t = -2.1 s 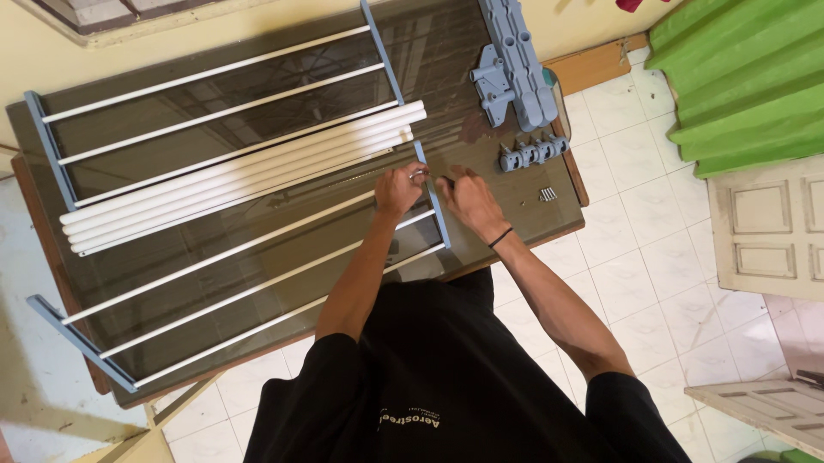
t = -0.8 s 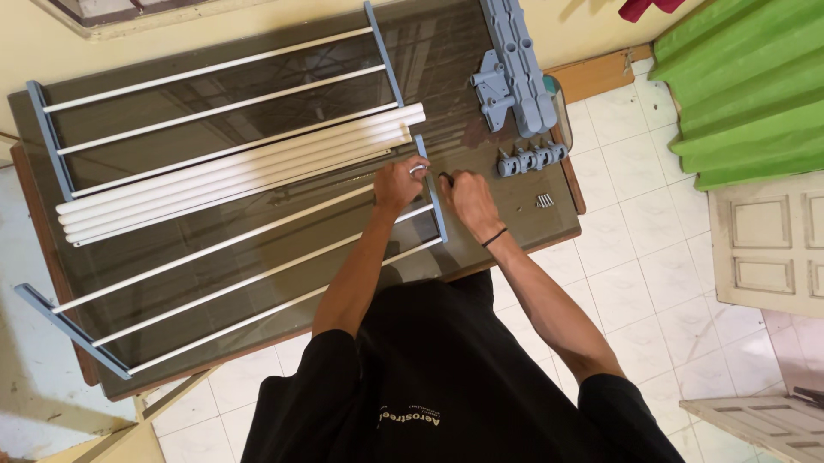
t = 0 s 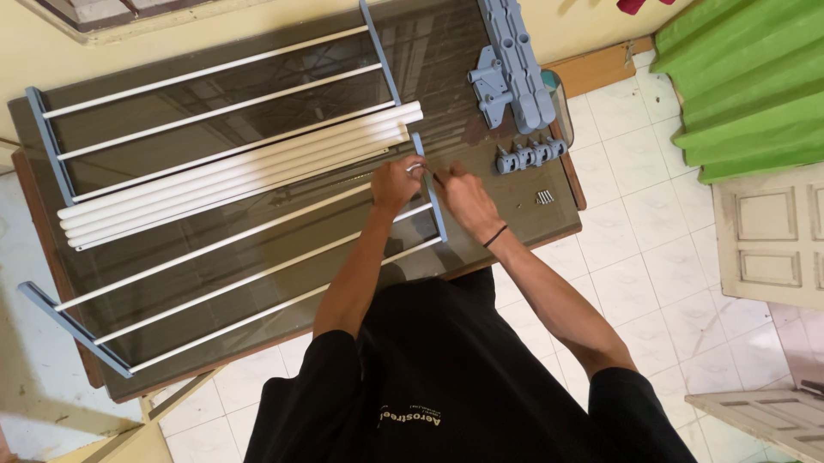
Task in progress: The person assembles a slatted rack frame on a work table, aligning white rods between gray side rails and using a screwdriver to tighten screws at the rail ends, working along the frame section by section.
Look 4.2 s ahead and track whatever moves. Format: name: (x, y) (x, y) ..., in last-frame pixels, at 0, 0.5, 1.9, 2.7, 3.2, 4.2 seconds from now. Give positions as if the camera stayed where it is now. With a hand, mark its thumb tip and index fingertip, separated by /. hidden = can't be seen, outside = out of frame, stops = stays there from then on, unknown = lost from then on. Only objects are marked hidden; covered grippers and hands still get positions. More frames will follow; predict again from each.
rack frame with white rods and gray rails: (266, 273) (267, 272) (280, 280) (318, 255) (329, 249) (304, 270)
black-handled screwdriver: (439, 177) (440, 176) (445, 231) (456, 226) (437, 240) (237, 321)
left hand: (423, 168)/(423, 161) (423, 171)/(425, 163) (424, 181)/(419, 180) (336, 285)/(334, 283) (299, 306)/(297, 307) (180, 348)/(179, 347)
right hand: (441, 186)/(439, 176) (444, 190)/(436, 181) (440, 231)/(440, 225) (456, 236)/(455, 219) (448, 254)/(442, 236) (248, 330)/(243, 314)

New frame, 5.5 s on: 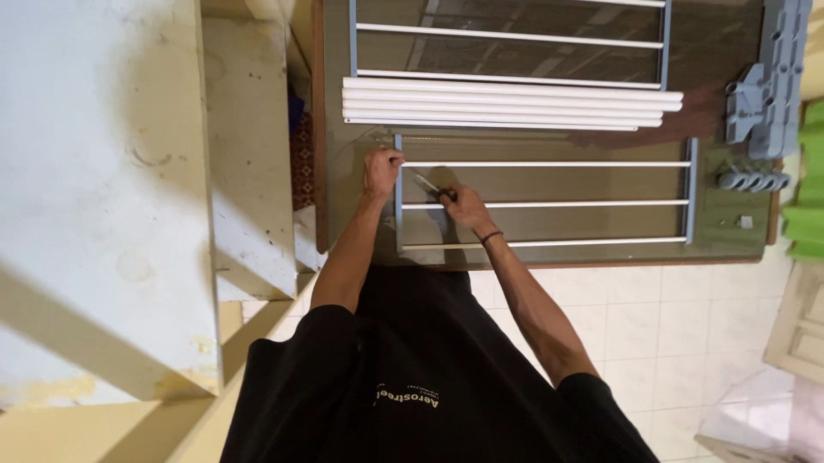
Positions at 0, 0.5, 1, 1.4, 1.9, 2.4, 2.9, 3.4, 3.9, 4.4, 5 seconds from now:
black-handled screwdriver: (438, 189) (419, 165) (425, 168) (413, 160) (406, 155) (403, 147) (395, 144) (395, 144) (397, 145) (403, 150) (404, 127)
left hand: (401, 160)/(402, 153) (398, 161)/(396, 156) (396, 161)/(397, 155) (393, 160)/(394, 154) (393, 161)/(393, 153) (393, 161)/(394, 150) (393, 162)/(393, 152) (396, 162)/(393, 151) (399, 158)/(392, 150) (401, 159)/(395, 150) (407, 138)/(403, 132)
right hand: (443, 198)/(444, 190) (421, 170)/(424, 165) (429, 175)/(432, 168) (414, 166)/(415, 158) (413, 163)/(406, 152) (410, 151)/(405, 143) (403, 146)/(392, 138) (408, 147)/(394, 140) (399, 139)/(403, 135) (409, 143)/(412, 137) (408, 128)/(409, 115)

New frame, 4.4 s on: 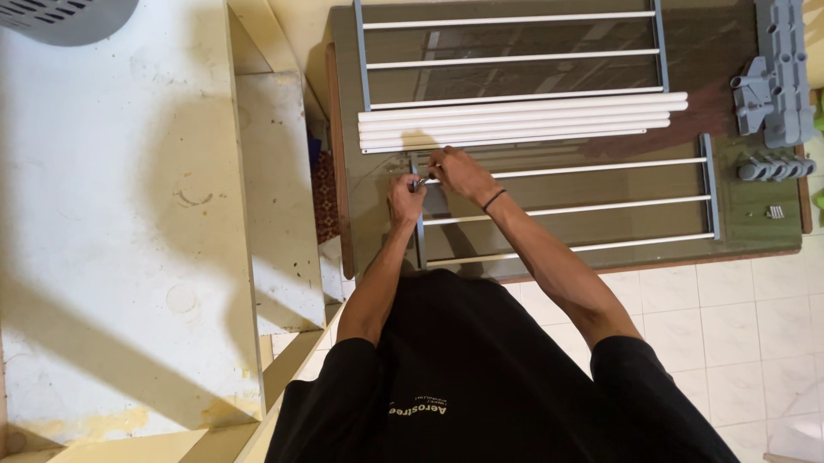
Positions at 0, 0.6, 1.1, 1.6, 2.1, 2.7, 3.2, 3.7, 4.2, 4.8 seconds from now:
black-handled screwdriver: (427, 176) (429, 154) (430, 152) (436, 148) (442, 143) (441, 143) (440, 145) (447, 144) (444, 145) (436, 149)
left hand: (423, 185)/(417, 178) (428, 165)/(423, 160) (423, 160)/(420, 162) (421, 162)/(421, 160) (422, 162)/(424, 158) (416, 160)/(421, 157) (413, 158)/(420, 158) (412, 155)/(414, 151) stops
right hand: (432, 169)/(434, 163) (433, 154)/(432, 142) (437, 148)/(439, 141) (435, 149)/(439, 139) (444, 140)/(447, 132) (441, 139)/(444, 130) (441, 137)/(445, 129) (455, 132)/(459, 126) (452, 134)/(456, 127) (440, 140)/(444, 134)

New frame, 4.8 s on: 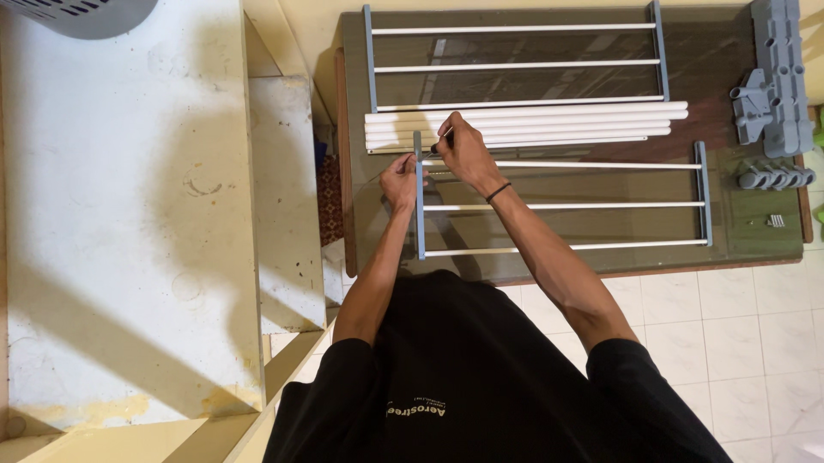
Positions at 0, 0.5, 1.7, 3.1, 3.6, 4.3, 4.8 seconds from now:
rack frame with white rods and gray rails: (564, 206) (562, 207) (563, 208) (559, 207) (554, 210) (552, 205) (539, 208)
black-handled screwdriver: (438, 147) (435, 150) (431, 153) (438, 174) (446, 216) (446, 228) (455, 250)
left hand: (413, 157)/(414, 154) (413, 158)/(412, 155) (412, 161)/(413, 159) (409, 165)/(408, 163) (405, 176)/(402, 176) (393, 233)/(395, 235) (400, 252)/(390, 258)
right hand: (441, 138)/(446, 132) (440, 151)/(439, 142) (438, 157)/(426, 147) (444, 181)/(442, 170) (450, 221)/(450, 209) (454, 241)/(458, 227) (461, 260)/(463, 247)

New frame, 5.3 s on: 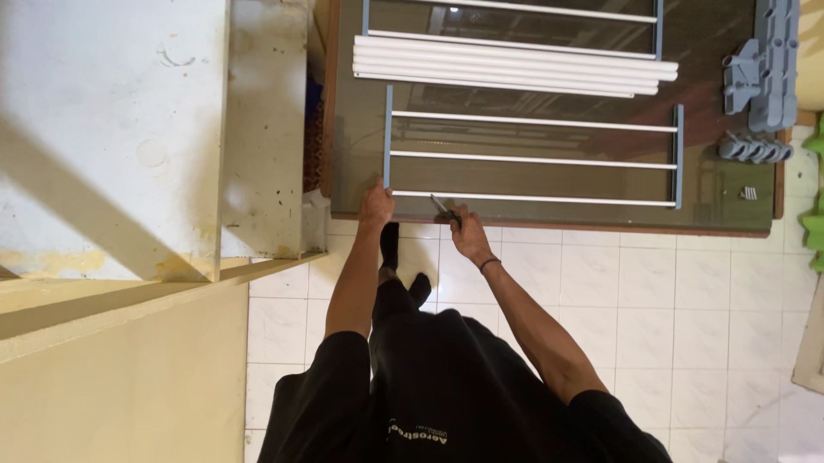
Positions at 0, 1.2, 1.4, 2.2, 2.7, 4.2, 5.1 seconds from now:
black-handled screwdriver: (448, 212) (424, 193) (422, 188) (420, 195) (420, 190) (413, 187) (414, 183)
left hand: (388, 189)/(383, 184) (396, 177)/(398, 190) (400, 173)/(397, 185) (388, 178)/(386, 168) (396, 181)/(399, 180) stops
right hand: (452, 222)/(454, 209) (421, 197)/(431, 190) (421, 194)/(427, 187) (422, 200)/(428, 193) (422, 199)/(428, 194) (417, 195)/(417, 186) (419, 190)/(413, 181)

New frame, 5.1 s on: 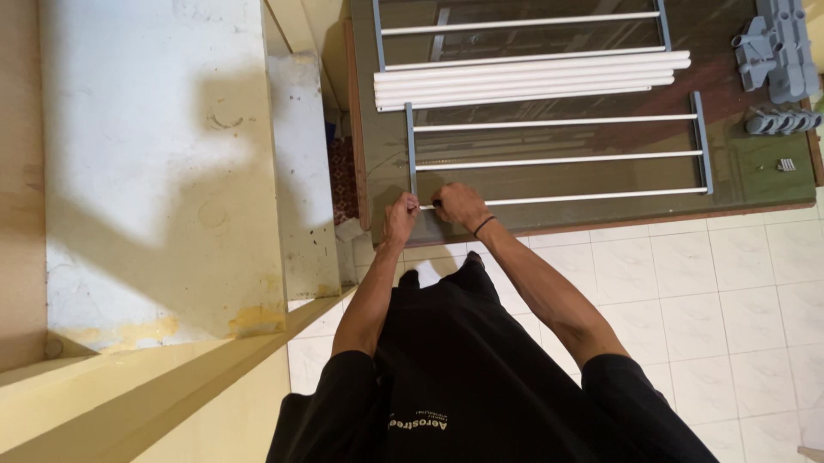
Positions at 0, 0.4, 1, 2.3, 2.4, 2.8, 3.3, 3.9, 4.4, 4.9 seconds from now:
black-handled screwdriver: (435, 203) (432, 206) (431, 203) (437, 195) (435, 196) (429, 198) (428, 197) (430, 201) (422, 195) (415, 193)
right hand: (441, 209)/(434, 201) (439, 209)/(433, 203) (435, 208)/(432, 201) (434, 197)/(438, 193) (432, 200)/(434, 194) (431, 202)/(425, 191) (427, 201)/(427, 192) (435, 207)/(430, 197) (418, 197)/(421, 187) (413, 189)/(415, 176)

